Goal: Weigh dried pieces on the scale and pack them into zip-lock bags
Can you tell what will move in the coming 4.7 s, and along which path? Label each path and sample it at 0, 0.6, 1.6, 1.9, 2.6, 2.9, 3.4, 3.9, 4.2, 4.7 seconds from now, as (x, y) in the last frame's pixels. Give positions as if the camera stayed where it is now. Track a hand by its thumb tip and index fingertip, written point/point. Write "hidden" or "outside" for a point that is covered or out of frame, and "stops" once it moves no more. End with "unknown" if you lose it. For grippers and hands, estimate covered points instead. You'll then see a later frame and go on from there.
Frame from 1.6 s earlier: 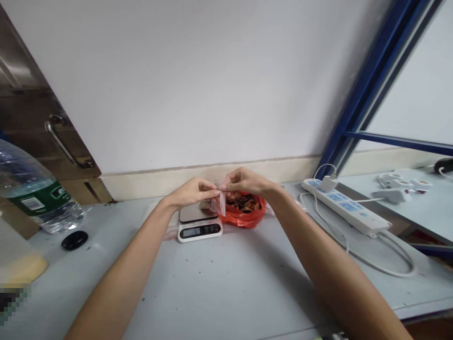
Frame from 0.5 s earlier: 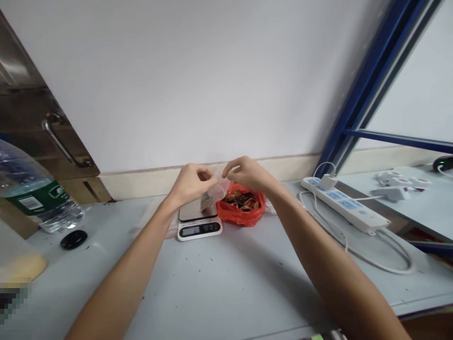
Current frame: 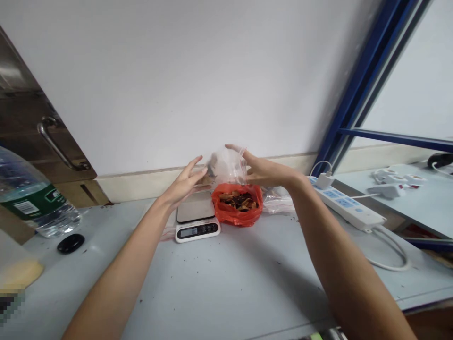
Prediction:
clear zip-lock bag: (227, 168) (232, 174) (225, 166) (212, 170) (140, 223) (143, 227) (146, 232) (152, 221) stops
clear zip-lock bag: hidden hidden hidden hidden hidden hidden hidden (267, 192) (271, 192) (271, 179)
left hand: (207, 166)/(203, 155) (221, 170)/(216, 163) (209, 164)/(200, 159) (195, 165)/(192, 172) (132, 206)/(136, 207) (150, 213)/(162, 208) (172, 227)/(174, 201) (215, 200)/(218, 193) (232, 193)/(229, 199) (228, 182)/(227, 178)
right hand: (231, 182)/(223, 147) (249, 184)/(244, 174) (243, 171)/(251, 165) (234, 166)/(241, 159) (150, 231)/(150, 237) (155, 242)/(149, 243) (170, 243)/(159, 250) (262, 173)/(262, 173) (262, 196)/(269, 188) (271, 172)/(266, 171)

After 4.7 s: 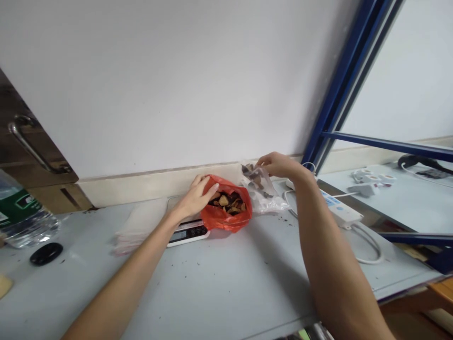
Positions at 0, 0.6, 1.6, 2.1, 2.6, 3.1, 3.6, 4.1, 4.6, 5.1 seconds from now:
clear zip-lock bag: (259, 181) (216, 184) (198, 198) (197, 195) (200, 188) (215, 172) (219, 172) (224, 170) (226, 166) (210, 162)
left hand: (217, 184)/(217, 181) (204, 168)/(195, 174) (211, 194)/(207, 198) (195, 194)/(197, 200) (201, 177)/(204, 181) (194, 171)/(190, 163) (205, 167)/(200, 166) (212, 177)/(205, 160) (213, 182)/(212, 182) (201, 166)/(195, 162)
right hand: (259, 174)/(255, 174) (218, 171)/(221, 176) (205, 191)/(213, 193) (202, 194)/(211, 193) (210, 188)/(200, 187) (230, 185)/(215, 153) (240, 186)/(246, 178) (241, 179)/(243, 179) (235, 176)/(240, 175) (228, 179)/(229, 174)

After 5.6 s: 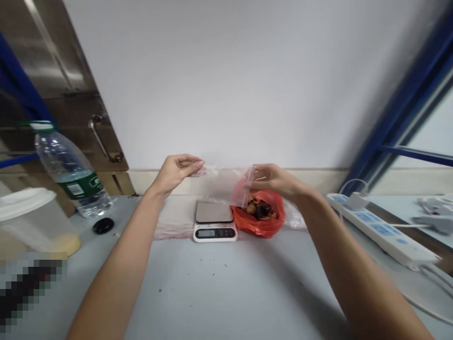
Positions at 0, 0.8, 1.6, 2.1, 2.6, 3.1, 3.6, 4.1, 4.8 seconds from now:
clear zip-lock bag: (225, 184) (166, 220) (170, 224) (171, 216) stops
clear zip-lock bag: hidden (300, 215) (300, 215) (300, 215) (300, 215) (301, 207) (258, 185) (237, 181) (234, 198)
left hand: (208, 165)/(202, 165) (173, 206)/(175, 206) (186, 216)/(190, 200) (206, 201)/(207, 195) unknown
right hand: (243, 188)/(247, 184) (170, 232)/(174, 233) (180, 237)/(172, 237) (244, 204)/(240, 209) (281, 188)/(276, 187) (297, 200)/(296, 200) (262, 165)/(252, 173) (253, 179)/(264, 183) (238, 195)/(244, 196)

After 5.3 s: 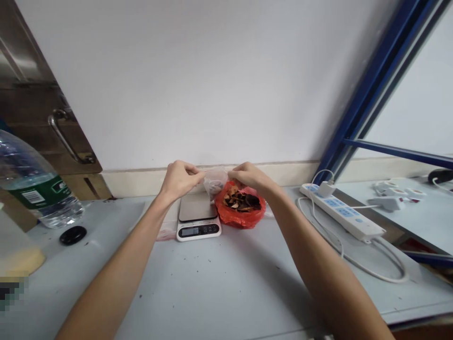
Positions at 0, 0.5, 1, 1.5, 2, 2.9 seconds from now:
clear zip-lock bag: (215, 185) (216, 192) (225, 177) (236, 181) (241, 163) (171, 180)
left hand: (201, 176)/(202, 183) (214, 173)/(213, 182) (211, 167)/(203, 161) (228, 169)/(228, 160) (220, 165)/(208, 136) (144, 187)/(152, 184)
right hand: (231, 179)/(237, 183) (223, 191)/(215, 176) (249, 192)/(242, 174) (248, 180)/(247, 182) (253, 162)/(253, 166) (190, 173)/(184, 174)

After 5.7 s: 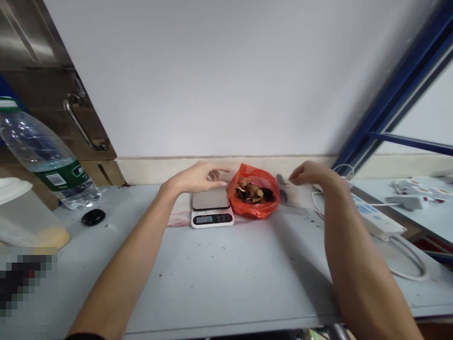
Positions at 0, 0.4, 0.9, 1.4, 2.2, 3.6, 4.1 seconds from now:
clear zip-lock bag: (294, 189) (253, 165) (221, 176) (215, 188) (223, 175) (267, 148) (233, 163)
left hand: (226, 184)/(231, 172) (238, 170)/(234, 142) (209, 165)/(209, 164) (232, 185)/(227, 190) (212, 168)/(213, 174) (259, 132)/(255, 130) (220, 142)/(213, 152)
right hand: (294, 179)/(290, 180) (263, 150)/(257, 152) (242, 177)/(248, 183) (224, 180)/(237, 182) (244, 167)/(240, 164) (270, 177)/(265, 170) (252, 176)/(251, 169)

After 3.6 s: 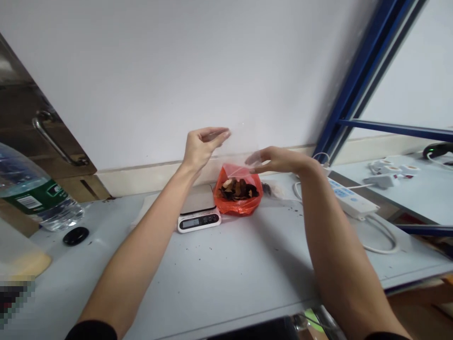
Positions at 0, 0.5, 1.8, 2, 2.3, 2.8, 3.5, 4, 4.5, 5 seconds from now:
clear zip-lock bag: (237, 149) (205, 168) (151, 217) stops
clear zip-lock bag: (277, 190) (277, 190) (277, 190) (277, 189) (276, 188) (263, 156) (195, 171) (200, 180) (200, 190) (200, 190)
left hand: (230, 134)/(228, 132) (195, 147)/(190, 157) (171, 195)/(178, 193) (192, 198)/(198, 196) (219, 198)/(224, 198) (221, 168)/(217, 153) (180, 151)/(176, 157) (191, 164)/(187, 159) (208, 184)/(208, 190) (209, 186)/(209, 192)
right hand: (248, 175)/(245, 168) (228, 177)/(228, 170) (208, 201)/(198, 180) (240, 191)/(234, 170) (265, 187)/(265, 179) (255, 163)/(255, 165) (215, 179)/(217, 180) (210, 179)/(220, 179) (204, 182)/(209, 184) (207, 184)/(207, 184)

